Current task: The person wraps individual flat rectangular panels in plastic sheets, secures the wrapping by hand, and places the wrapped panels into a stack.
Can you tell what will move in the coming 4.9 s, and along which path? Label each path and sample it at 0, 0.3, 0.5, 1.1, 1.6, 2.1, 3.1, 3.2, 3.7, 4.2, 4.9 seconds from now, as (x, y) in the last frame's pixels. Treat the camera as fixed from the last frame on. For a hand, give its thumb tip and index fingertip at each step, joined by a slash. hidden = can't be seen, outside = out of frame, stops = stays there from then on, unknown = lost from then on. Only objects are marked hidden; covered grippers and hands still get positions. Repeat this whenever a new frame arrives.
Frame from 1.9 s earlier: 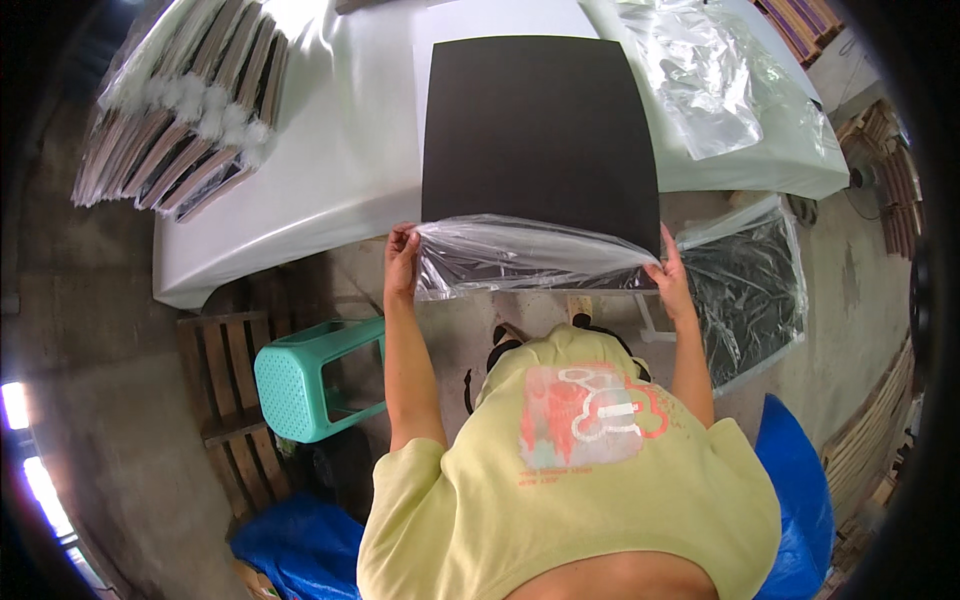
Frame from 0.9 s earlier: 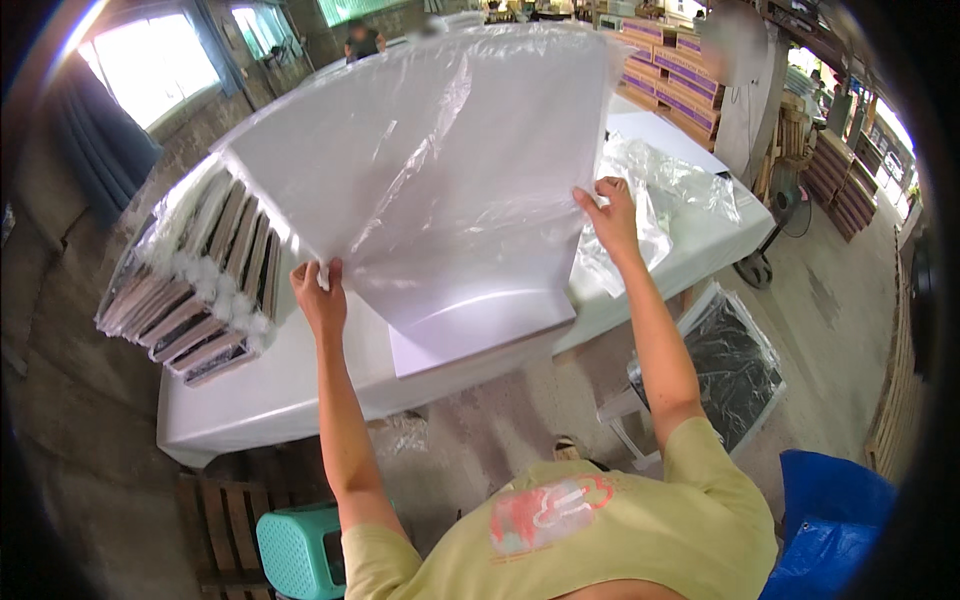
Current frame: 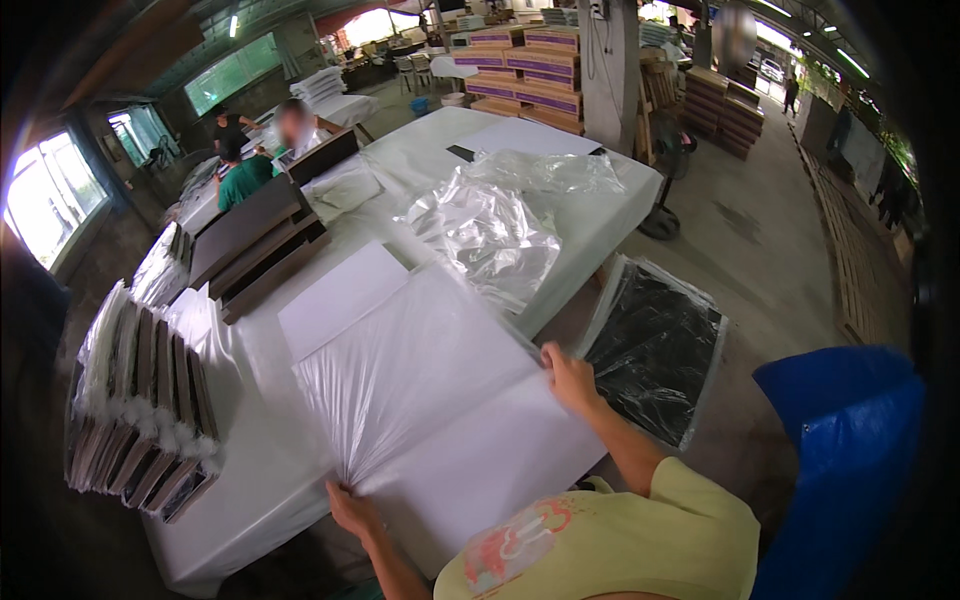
black and white flat panel: (442, 420) (454, 414) (466, 411) (646, 341) (642, 358) stops
clear plastic bag: (413, 372) (455, 409) (467, 408) (646, 341) (642, 358) stops
clear plastic bag: (383, 506) (383, 506) (383, 506) (383, 506) (383, 506) (383, 506) (383, 506) (386, 538) (343, 559) (321, 555) (367, 522)
left hand: (352, 494)/(344, 488) (422, 562)/(407, 556) (421, 567)/(410, 562) (543, 393)/(547, 384) (471, 503)/(468, 500) (487, 562)/(476, 568) (467, 579)/(458, 586) (447, 581)/(441, 593) (314, 575)/(322, 568) (278, 539)/(290, 521) (362, 476)/(339, 449)
right hand: (549, 366)/(549, 356) (595, 424)/(595, 417) (604, 427)/(603, 416) (696, 448)/(705, 430) (695, 436)/(700, 428) (532, 448)/(527, 449) (404, 531)/(404, 528) (400, 553)/(399, 550) (336, 534)/(331, 531) (286, 522)/(275, 490) (369, 428)/(367, 419)

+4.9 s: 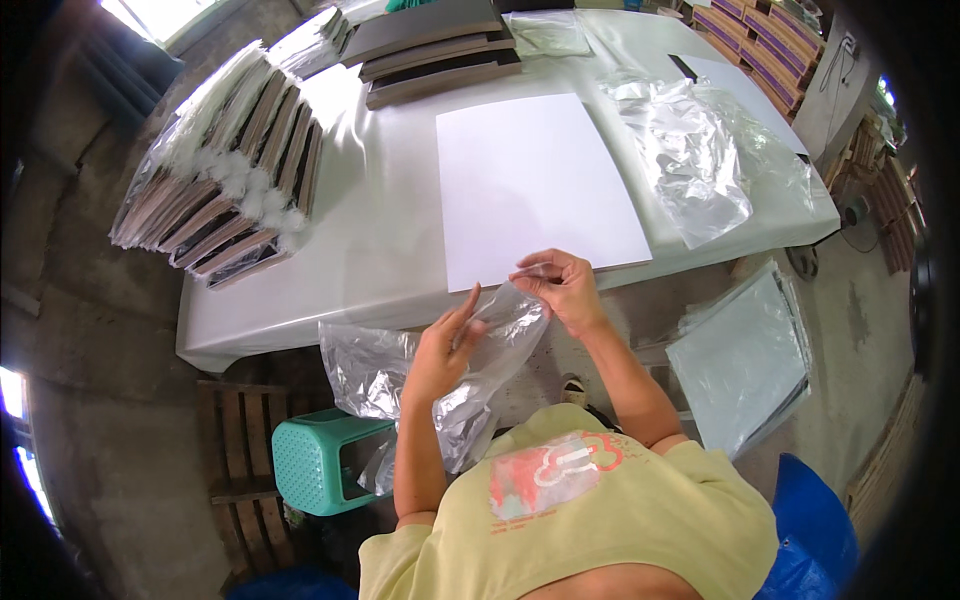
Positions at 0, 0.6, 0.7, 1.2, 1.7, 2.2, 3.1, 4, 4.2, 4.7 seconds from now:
black and white flat panel: (533, 183) (533, 183) (533, 183) (533, 183) (533, 183) (533, 183) (533, 183) (543, 217) (547, 245) (546, 245)
clear plastic bag: (442, 367) (555, 341) (568, 337) (624, 344) (513, 333) (630, 287) (533, 275) (556, 317) (559, 351) (550, 336)
left hand: (485, 323)/(473, 281) (576, 294)/(570, 289) (594, 312)/(587, 303) (563, 414)/(566, 399) (466, 268)/(440, 248) (549, 270)/(533, 246) (493, 293)/(477, 271) (455, 326)/(451, 309) (456, 367)/(453, 357) (445, 353)/(444, 347)
right hand: (522, 276)/(521, 265) (606, 261)/(601, 283) (611, 265)/(608, 288) (717, 238)/(716, 262) (679, 339)/(651, 339) (803, 254)/(786, 233) (746, 297)/(711, 265) (655, 276)/(659, 253) (666, 304)/(670, 289) (660, 327)/(665, 318)

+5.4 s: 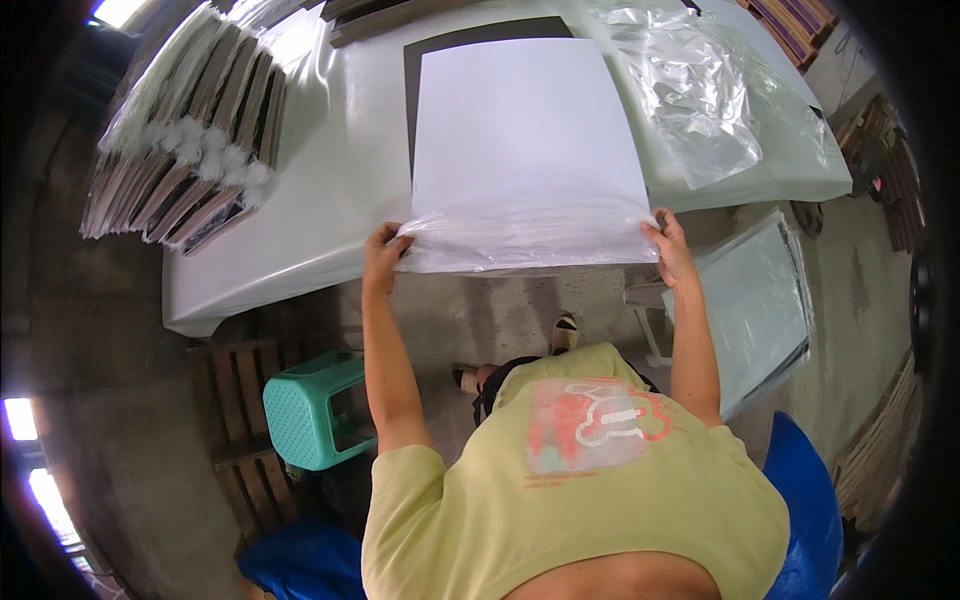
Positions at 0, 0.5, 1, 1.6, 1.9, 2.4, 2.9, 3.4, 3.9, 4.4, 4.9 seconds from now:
black and white flat panel: (525, 153) outside outside (568, 260) (577, 249) (547, 224) (600, 224) (783, 258) (753, 321) (770, 302) (770, 302)
clear plastic bag: (525, 240) outside hidden (549, 126) (548, 120) (539, 218) (590, 221) (777, 256) (753, 321) (770, 302) (770, 302)
clear plastic bag: hidden hidden hidden hidden hidden hidden hidden hidden hidden (708, 114) (695, 55)
left hand: (408, 237)/(405, 236) (227, 76)/(234, 71) (305, 23)/(310, 21) (429, 197)/(416, 186) (448, 189)/(444, 184) (416, 353)/(416, 345) (403, 334)/(411, 317) (575, 299)/(575, 279) (583, 302)/(598, 278) (517, 326)/(517, 302) (502, 338)/(499, 314)
right hand: (647, 226)/(651, 219) (833, 90)/(828, 51) (779, 27)/(790, 26) (645, 145)/(654, 140) (618, 148)/(616, 140) (678, 338)/(684, 338) (671, 274)/(679, 262) (718, 387)/(730, 378) (729, 400)/(738, 404) (688, 167)/(690, 157) (739, 14)/(742, 13)

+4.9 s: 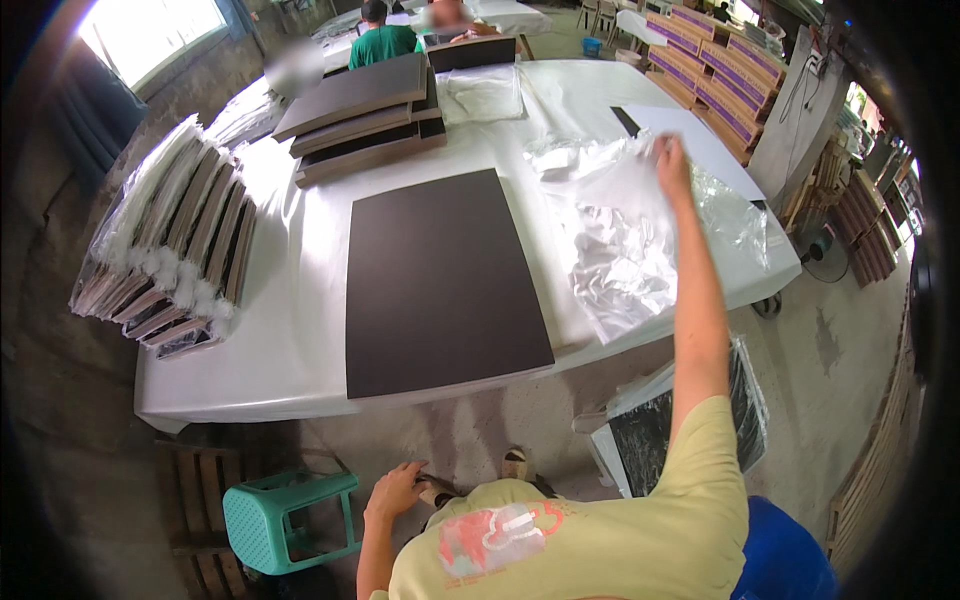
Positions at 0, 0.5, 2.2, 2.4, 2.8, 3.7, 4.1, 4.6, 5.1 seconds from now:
clear plastic bag: (615, 202) (606, 238) (472, 506) (459, 498) (431, 440) (428, 492) (342, 520) (515, 431) (512, 421)
left hand: (427, 485)/(425, 464) (534, 395)/(466, 293) (252, 507)/(237, 507) (343, 436)/(309, 414) (432, 406)/(427, 401) (247, 508)/(300, 413) (209, 485)/(210, 438) (360, 461)/(370, 450) (392, 526)/(410, 493)
right hand: (663, 141)/(669, 137) (594, 286)/(570, 270) (651, 361)/(656, 350) (535, 371)/(538, 369) (467, 390)/(482, 386) (639, 476)/(545, 501) (560, 460)/(502, 442) (708, 358)/(677, 335) (678, 320)/(668, 289)

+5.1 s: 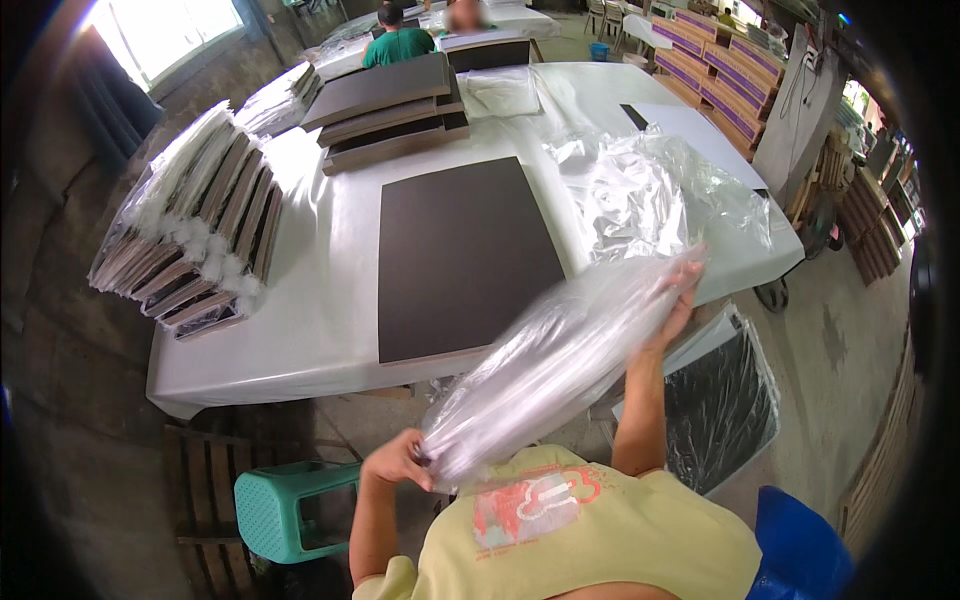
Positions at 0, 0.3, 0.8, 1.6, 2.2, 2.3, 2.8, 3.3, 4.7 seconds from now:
black and white flat panel: (462, 255) (462, 255) (462, 255) (463, 303) (461, 300) (461, 305) (449, 158) (472, 290) (504, 345)
clear plastic bag: (555, 360) (453, 401) (473, 369) (486, 402) (478, 368) (484, 367) (448, 119) (453, 181) (502, 346)
left hand: (427, 485)/(445, 453) (317, 421)/(323, 397) (377, 394)/(367, 379) (386, 409)/(384, 397) (393, 376)/(388, 373) (387, 379)/(382, 372) (297, 204)/(288, 204) (355, 266)/(338, 253) (407, 440)/(405, 433)
right hand: (696, 273)/(685, 245) (596, 415)/(571, 380) (598, 341)/(596, 310) (606, 380)/(603, 355) (594, 348)/(600, 342) (608, 334)/(610, 322) (632, 156)/(641, 152) (599, 232)/(612, 187) (590, 388)/(591, 372)

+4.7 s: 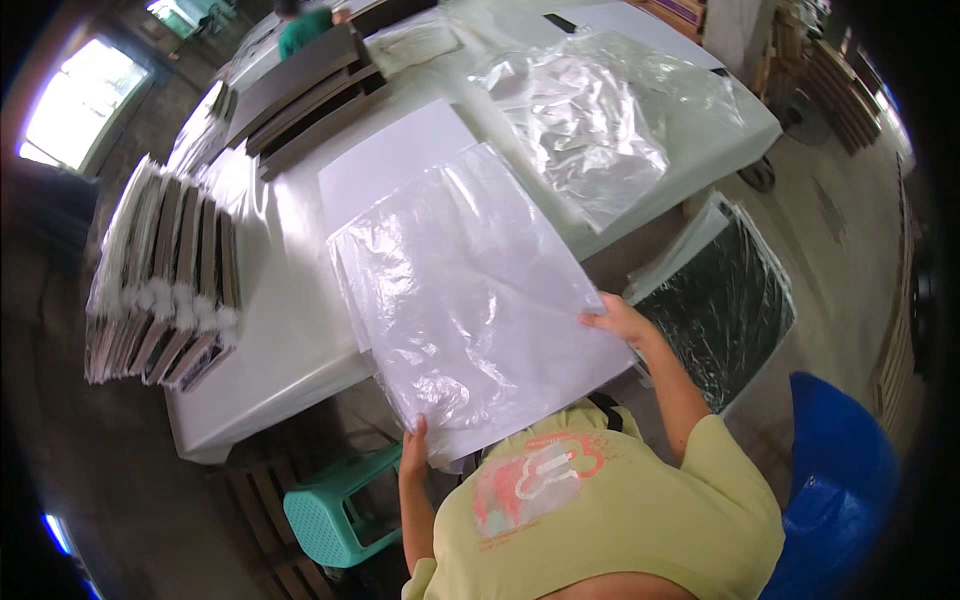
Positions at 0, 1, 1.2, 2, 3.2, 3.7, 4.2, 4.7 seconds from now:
black and white flat panel: (473, 300) (730, 317) stops
clear plastic bag: (473, 300) (730, 317) stops
clear plastic bag: hidden hidden hidden (478, 319) (467, 356) (537, 330) (514, 318) (476, 325)
left hand: (414, 418)/(413, 410) (459, 344)/(470, 334) (408, 338)/(448, 300) (459, 315)/(458, 310) (418, 321)/(433, 319) (443, 394)/(472, 371) (345, 393)/(360, 364) (330, 380)/(342, 345)
right hand: (580, 318)/(578, 300) (725, 397)/(738, 397) (711, 353)/(731, 348) (486, 292)/(488, 275) (495, 351)/(487, 353) (712, 315)/(671, 274) (738, 262)/(706, 186) (642, 313)/(621, 245)

